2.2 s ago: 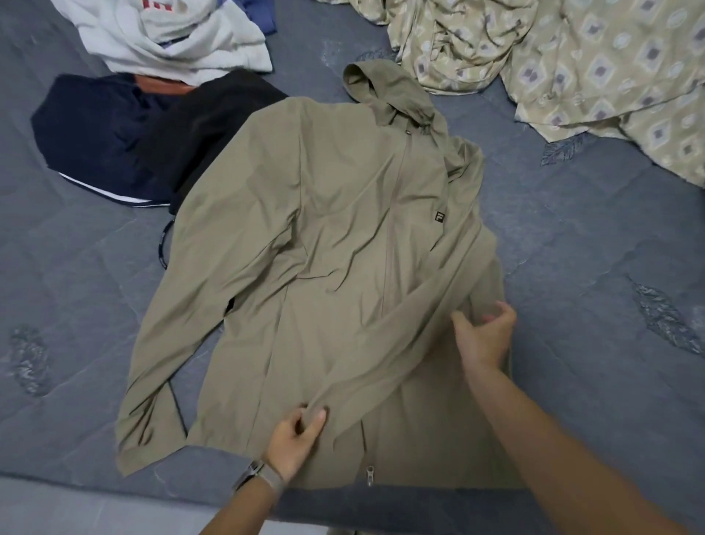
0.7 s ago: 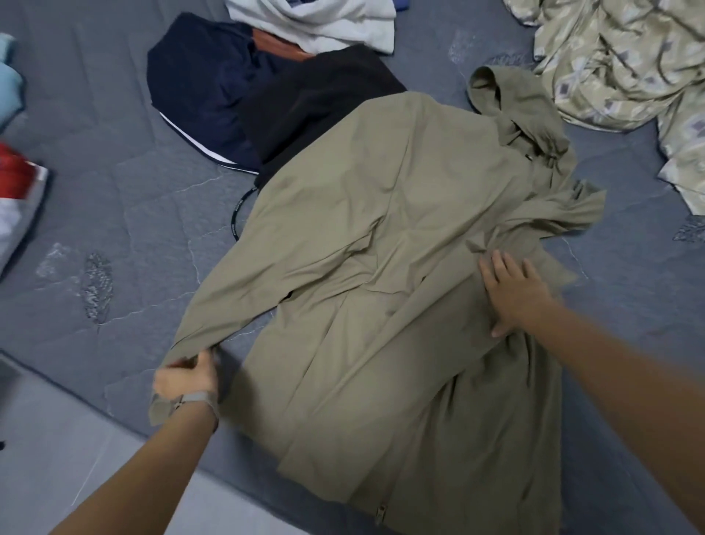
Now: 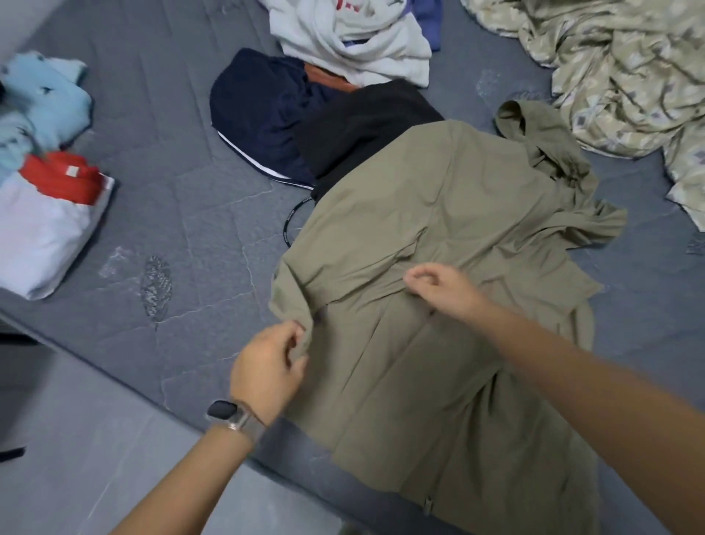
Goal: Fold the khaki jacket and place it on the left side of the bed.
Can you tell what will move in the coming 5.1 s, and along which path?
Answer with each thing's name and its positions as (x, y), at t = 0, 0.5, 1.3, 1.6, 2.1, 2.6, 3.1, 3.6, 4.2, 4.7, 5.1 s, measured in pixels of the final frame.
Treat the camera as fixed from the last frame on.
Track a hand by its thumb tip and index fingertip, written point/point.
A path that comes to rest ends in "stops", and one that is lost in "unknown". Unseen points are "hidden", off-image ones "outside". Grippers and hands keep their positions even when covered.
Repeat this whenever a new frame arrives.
khaki hooded jacket: (457, 314) (462, 319) (469, 327) (481, 331) (476, 323) (478, 294) (477, 267) (484, 264) (490, 275) (505, 310) (465, 348)
left hand: (298, 347)/(299, 343) (402, 526)/(423, 513) (432, 253)/(396, 251) (431, 190)/(428, 188) (431, 205)/(410, 191) (492, 193)/(499, 157) (542, 147)/(516, 117) (527, 161)/(511, 150) (490, 169)/(507, 164) (463, 186)/(465, 196) (401, 283)/(411, 274)
right hand: (404, 279)/(406, 279) (405, 339)/(406, 333) (439, 456)/(449, 440) (442, 510)/(450, 499) (493, 454)/(499, 449) (588, 208)/(599, 188) (558, 172)/(586, 158) (569, 171)/(563, 168) (583, 200)/(586, 190) (613, 254)/(591, 228) (538, 343)/(521, 324)

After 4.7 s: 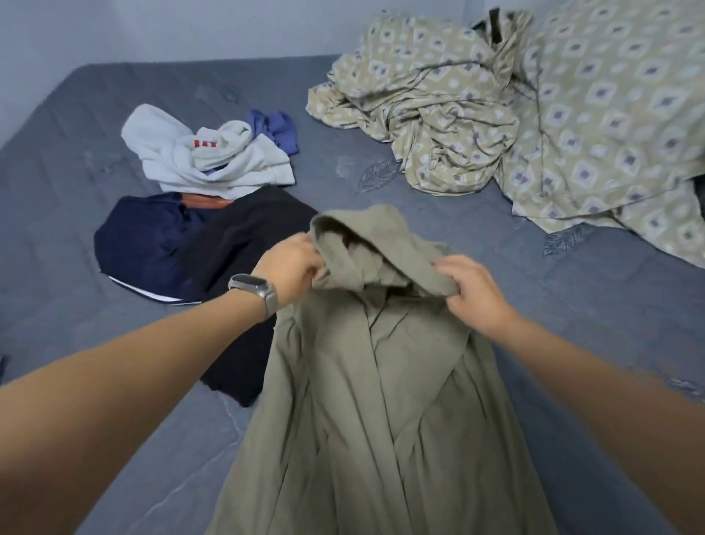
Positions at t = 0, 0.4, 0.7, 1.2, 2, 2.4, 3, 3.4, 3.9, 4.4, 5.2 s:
khaki hooded jacket: (380, 375) (383, 417) (381, 416) (386, 416) (379, 404) (370, 396) (305, 405) (312, 401) (317, 391) (317, 420) outside
left hand: (307, 275)/(308, 284) (301, 373)/(313, 358) (314, 419)/(351, 387) (373, 499)/(392, 435) outside (442, 505)/(443, 502) outside (221, 527)/outside (242, 508)/(238, 512) outside outside
right hand: (452, 292)/(428, 275) (446, 386)/(429, 372) (431, 414)/(391, 386) (438, 389)/(426, 357) (436, 310)/(473, 312) (443, 298)/(445, 294) (308, 258)/(312, 261) (332, 328)/(331, 306) (327, 487)/(352, 483) outside outside

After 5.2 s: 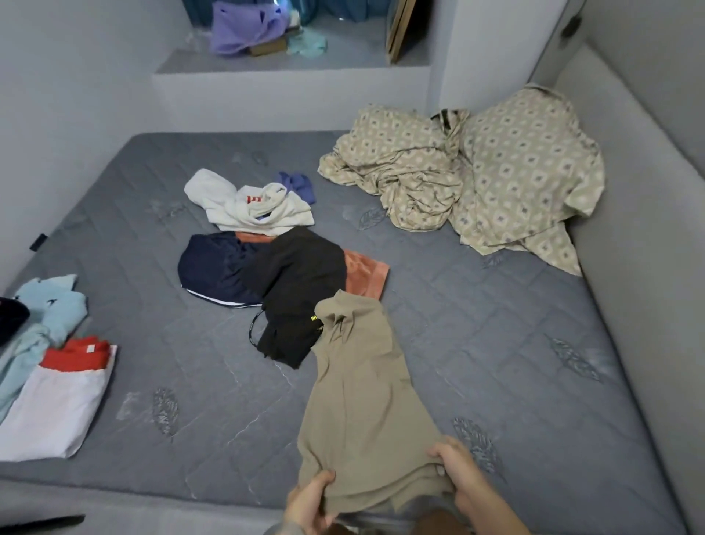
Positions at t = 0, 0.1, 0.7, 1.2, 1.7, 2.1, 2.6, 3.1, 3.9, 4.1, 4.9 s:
khaki hooded jacket: (369, 408) (369, 409) (375, 411) (392, 439) (382, 377) (372, 379) (370, 382) (371, 386) (312, 456) (190, 520) outside
left hand: (341, 480)/(330, 481) (342, 479)/(334, 478) (349, 460)/(344, 451) (367, 501)/(364, 494) (336, 356)/(337, 357) (337, 374)/(312, 366) (364, 394)/(347, 375) (350, 392)/(347, 400) (256, 470)/(259, 442) outside/(107, 525) outside
right hand: (426, 456)/(426, 443) (437, 456)/(442, 427) (447, 435)/(442, 435) (462, 459)/(456, 465) (430, 328)/(413, 339) (390, 361)/(401, 337) (371, 392)/(372, 364) (384, 377)/(389, 378) (337, 426)/(347, 409) (203, 485)/(219, 455) outside

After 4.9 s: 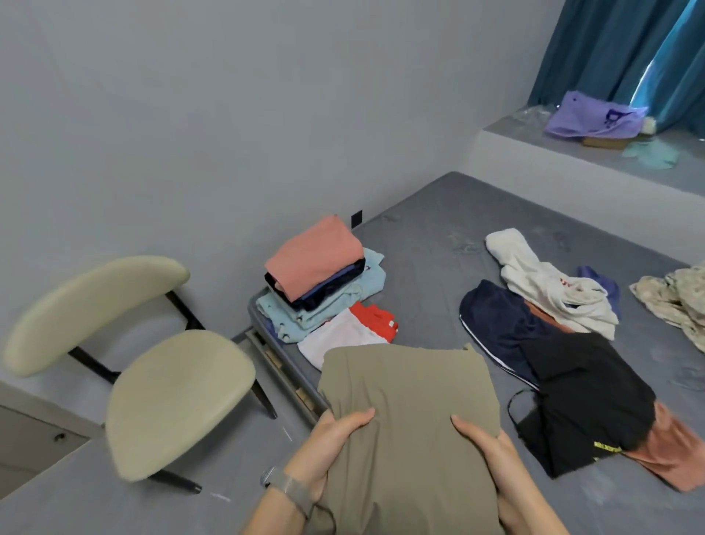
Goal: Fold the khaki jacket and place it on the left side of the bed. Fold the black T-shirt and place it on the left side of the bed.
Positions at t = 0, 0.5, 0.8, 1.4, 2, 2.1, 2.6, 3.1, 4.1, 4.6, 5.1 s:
khaki hooded jacket: (410, 441) (393, 343) (372, 317) (359, 329) stops
black shorts with yellow print: (584, 397) (584, 397) (584, 397) (584, 397) (584, 397) (584, 397) (584, 397) (576, 398) (543, 322) (512, 304) (679, 371)
left hand: (381, 422)/(379, 406) (375, 307)/(375, 310) (361, 288)/(359, 286) (338, 340)/(348, 329) (409, 331)/(416, 328) (433, 345)/(439, 341) (485, 388)/(488, 390) (473, 402)/(477, 402) (583, 219)/(602, 214) (641, 162)/(638, 175) (528, 336)/(521, 329)
right hand: (445, 424)/(447, 408) (425, 322)/(414, 327) (397, 306)/(396, 309) (365, 341)/(369, 348) (462, 405)/(461, 405) (491, 418)/(488, 421) (550, 424)/(597, 440) (553, 445)/(553, 460) (641, 252)/(634, 255) (594, 190)/(610, 177) outside

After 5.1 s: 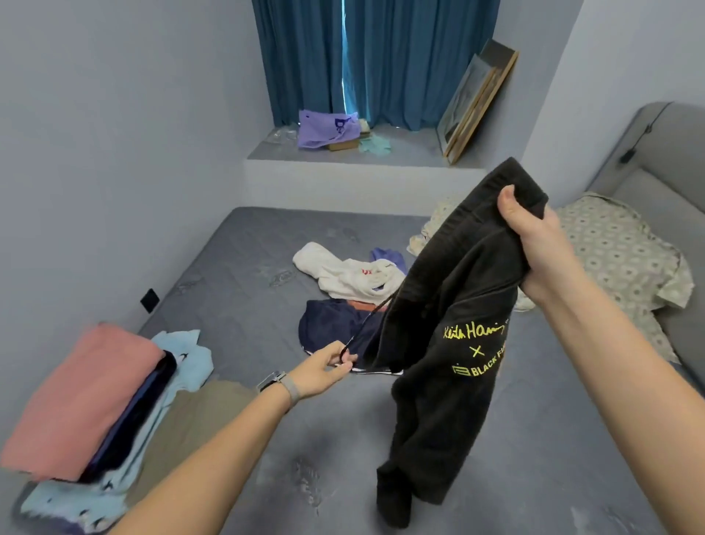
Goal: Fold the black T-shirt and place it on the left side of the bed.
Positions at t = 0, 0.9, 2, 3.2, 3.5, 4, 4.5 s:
black shorts with yellow print: (452, 331) (458, 292) (413, 423) (382, 403) (367, 415) (370, 417) (368, 422)
left hand: (349, 369)/(340, 368) (392, 202)/(390, 195) (352, 534)/outside (377, 475)/(372, 460) (348, 520)/(346, 524) (340, 512)/(326, 520) (342, 509)/(338, 513)
right hand: (500, 183)/(486, 185) (617, 194)/(618, 201) outside/(496, 526) (354, 456)/(339, 429) (363, 453)/(357, 433) (403, 394)/(395, 384) (336, 346)/(327, 334)

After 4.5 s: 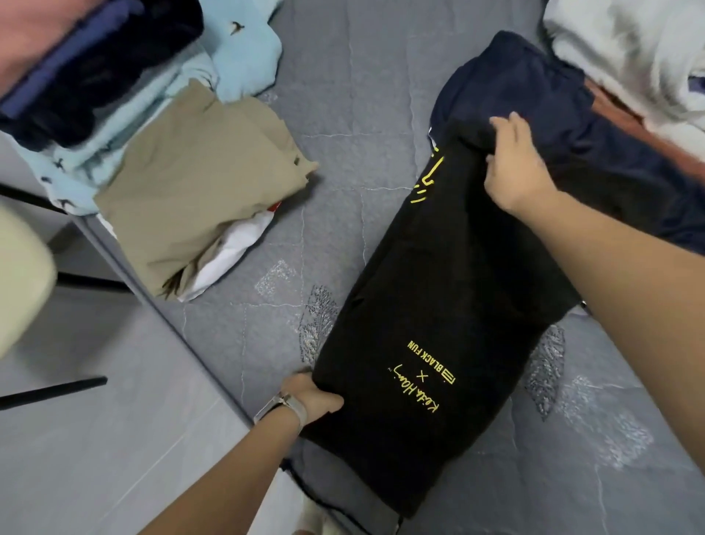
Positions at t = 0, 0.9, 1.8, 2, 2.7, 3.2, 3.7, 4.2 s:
black shorts with yellow print: (452, 314) (454, 360) (488, 306) (476, 295) (468, 331) (450, 509) hidden hidden
left hand: (337, 401)/(333, 393) (346, 430)/(347, 443) (410, 264)/(404, 266) (399, 297)/(373, 297) (433, 307)/(424, 300) (386, 441)/(388, 414) unknown
right hand: (496, 163)/(495, 126) (474, 495)/(472, 490) (575, 339)/(584, 325) (525, 365)/(561, 352) (507, 341)/(499, 342) (534, 517)/(533, 516) unknown

